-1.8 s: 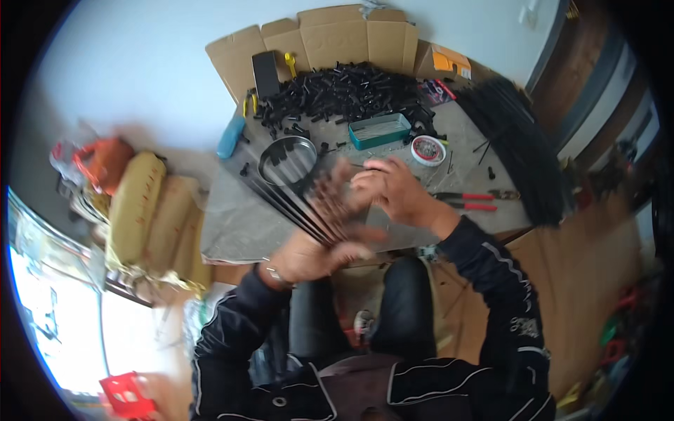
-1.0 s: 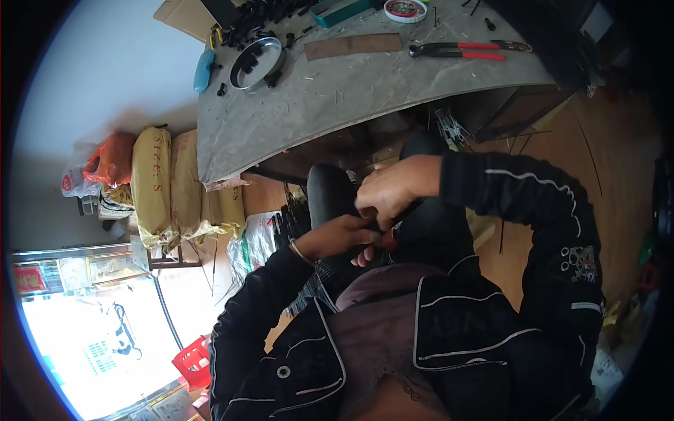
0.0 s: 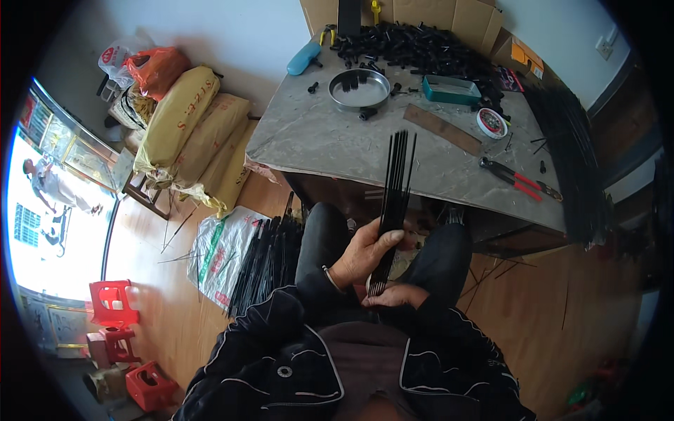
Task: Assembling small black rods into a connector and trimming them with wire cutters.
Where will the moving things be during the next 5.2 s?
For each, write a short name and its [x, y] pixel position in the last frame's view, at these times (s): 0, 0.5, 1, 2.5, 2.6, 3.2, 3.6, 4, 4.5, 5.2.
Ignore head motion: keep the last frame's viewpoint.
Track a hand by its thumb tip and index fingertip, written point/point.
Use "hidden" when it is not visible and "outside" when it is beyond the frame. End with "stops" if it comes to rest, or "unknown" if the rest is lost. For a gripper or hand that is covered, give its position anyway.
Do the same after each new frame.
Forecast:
bundle of thin black rods: [392, 214] [429, 245] [407, 265] [422, 246] [423, 244] [430, 243] [425, 248] [421, 247] [400, 254] [389, 254]
black plastic connector: hidden hidden hidden hidden hidden hidden [404, 64] [414, 72] [354, 192] [363, 183]
left hand: [400, 232]/[408, 229] [434, 226]/[446, 237] [421, 230]/[431, 220] [432, 56]/[434, 57] [433, 56]/[435, 56] [406, 52]/[403, 45] [410, 73]/[408, 69] [420, 86]/[415, 80] [377, 193]/[384, 194] [387, 191]/[392, 188]
right hand: [364, 303]/[365, 299] [506, 169]/[470, 144] [440, 225]/[439, 218] [420, 233]/[411, 226] [420, 232]/[411, 225] [426, 233]/[419, 226] [423, 236]/[413, 229] [421, 230]/[410, 223] [404, 229]/[393, 225] [391, 227]/[384, 228]

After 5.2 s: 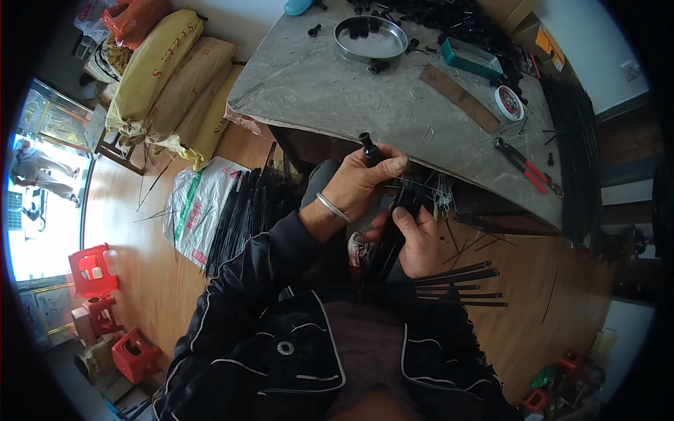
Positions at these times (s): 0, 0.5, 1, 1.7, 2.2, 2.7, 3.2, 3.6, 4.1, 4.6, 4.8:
bundle of thin black rods: [393, 234] [394, 231] [395, 228] [396, 218] [395, 222] [403, 226] [404, 236] stops
black plastic connector: [370, 148] [367, 148] [360, 142] [363, 172] [367, 174] [364, 186] [369, 169] [416, 141] [424, 150] stops
left hand: [398, 161]/[402, 158] [400, 161]/[402, 159] [392, 150]/[401, 156] [397, 186]/[396, 170] [394, 189]/[397, 178] [400, 194]/[402, 180] [395, 163]/[405, 166] [428, 139]/[429, 178] [430, 159]/[436, 154] stops
right hand: [398, 205]/[388, 202] [395, 204]/[387, 202] [394, 208]/[389, 199] [388, 213]/[387, 208] [387, 212]/[378, 217] [397, 217]/[395, 203] [405, 209]/[407, 190] [405, 211]/[405, 196] stops

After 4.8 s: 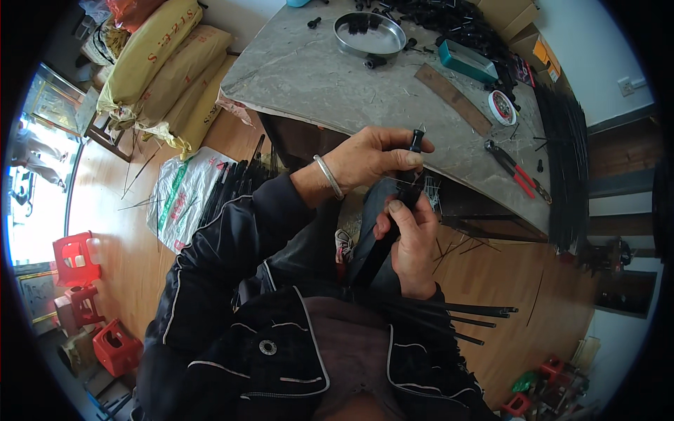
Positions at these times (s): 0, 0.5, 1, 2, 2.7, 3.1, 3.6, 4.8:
bundle of thin black rods: [388, 232] [388, 229] [389, 229] [388, 236] [399, 241] [404, 229] [384, 188] [378, 189]
black plastic connector: [415, 145] [418, 144] [416, 148] [401, 163] [412, 171] [430, 163] [422, 147] [412, 146]
left hand: [421, 159]/[431, 150] [426, 160]/[432, 151] [423, 161]/[427, 154] [398, 199]/[398, 177] [403, 208]/[414, 185] [401, 207]/[410, 154] [414, 177]/[411, 156] [404, 177]/[399, 158]
right hand: [395, 202]/[393, 195] [396, 199]/[396, 195] [395, 200]/[395, 195] [383, 210]/[386, 205] [405, 216]/[384, 191] [414, 199]/[404, 193] [403, 180]/[410, 163] [391, 194]/[389, 200]

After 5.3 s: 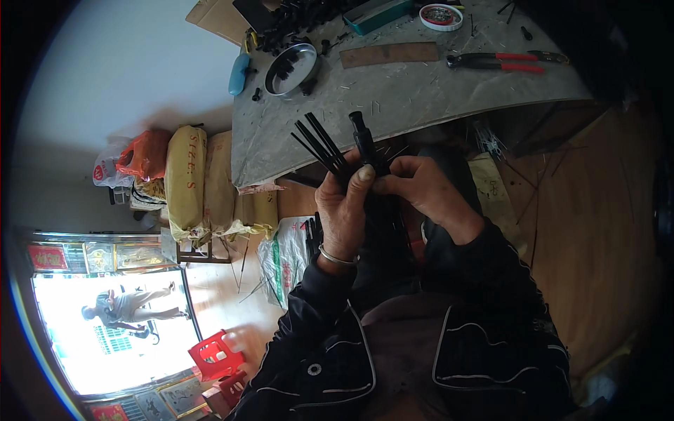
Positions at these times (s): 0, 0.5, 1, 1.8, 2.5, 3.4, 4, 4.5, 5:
bundle of thin black rods: [358, 187] [358, 189] [356, 190] [361, 188] [367, 189] [364, 180] [373, 182] [363, 179] [366, 178]
black plastic connector: [363, 138] [365, 140] [360, 145] [366, 144] [380, 146] [368, 134] [372, 141] [355, 138] [359, 135]
red-handled wire cutters: [494, 62] [494, 62] [494, 62] [494, 62] [494, 62] [494, 62] [494, 62] [480, 62] [431, 171]
left hand: [368, 170]/[360, 150] [375, 174]/[373, 154] [369, 177]/[368, 156] [357, 167]/[385, 158] [371, 164]/[404, 165] [364, 153]/[387, 152] [378, 163]/[392, 153] [369, 156]/[381, 163] [367, 154]/[382, 158]
right hand: [374, 185]/[386, 188] [376, 192]/[384, 185] [375, 188]/[386, 191] [378, 191]/[381, 180] [388, 199]/[393, 179] [401, 165]/[402, 165] [469, 87]/[472, 86] [496, 76]/[499, 66] [459, 176]/[462, 163]

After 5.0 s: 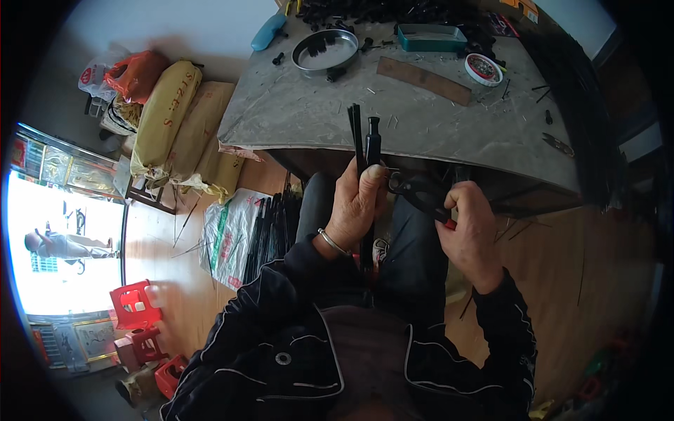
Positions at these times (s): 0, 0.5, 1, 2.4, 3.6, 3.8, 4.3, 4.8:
bundle of thin black rods: [363, 184] [362, 185] [362, 188] [349, 186] [362, 185] stops
black plastic connector: [373, 141] [376, 144] [380, 150] [366, 147] [378, 144] [385, 146] [386, 148] [375, 145]
red-handled wire cutters: [423, 200] [421, 208] [415, 239] [398, 246] [454, 191] [447, 190] [427, 215] [436, 198]
left hand: [376, 162]/[383, 171] [378, 166]/[386, 170] [367, 167]/[384, 184] [350, 157]/[380, 187] [376, 160]/[388, 186] [385, 162]/[389, 194] [379, 168]/[395, 189] [385, 162]/[387, 180]
right hand: [444, 213]/[456, 204] [431, 237]/[439, 228] [438, 271]/[426, 275] [398, 267]/[393, 290] [492, 213]/[497, 197] [493, 198]/[496, 189] [435, 237]/[449, 229] [470, 213]/[477, 208]

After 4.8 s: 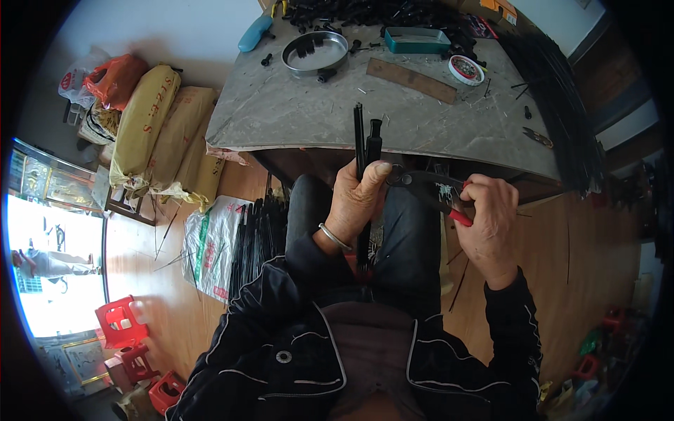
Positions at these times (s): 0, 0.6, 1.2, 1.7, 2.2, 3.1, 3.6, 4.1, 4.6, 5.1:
bundle of thin black rods: [362, 184] [362, 186] [360, 188] [365, 190] [368, 190] [361, 186] [363, 184] [369, 181] [359, 171] [359, 163]
black plastic connector: [374, 142] [375, 144] [372, 151] [378, 153] [382, 151] [381, 143] [386, 142] [392, 141] [370, 128] [372, 132]
red-handled wire cutters: [432, 192] [419, 229] [415, 223] [425, 223] [430, 219] [415, 234] [423, 230] [414, 229] [458, 60] [465, 51]
left hand: [386, 158]/[385, 176] [387, 159]/[389, 173] [366, 162]/[387, 181] [371, 172]/[387, 183] [382, 172]/[391, 182] [369, 152]/[394, 179] [369, 147]/[398, 182] [375, 143]/[403, 182] [361, 131]/[384, 152] [360, 133]/[385, 155]
right hand: [464, 203]/[472, 197] [430, 273]/[425, 253] [427, 267]/[424, 252] [440, 255]/[433, 236] [447, 258]/[439, 237] [418, 256]/[404, 255] [423, 254]/[410, 250] [408, 243]/[405, 267] [466, 75]/[473, 70] [470, 63]/[480, 64]

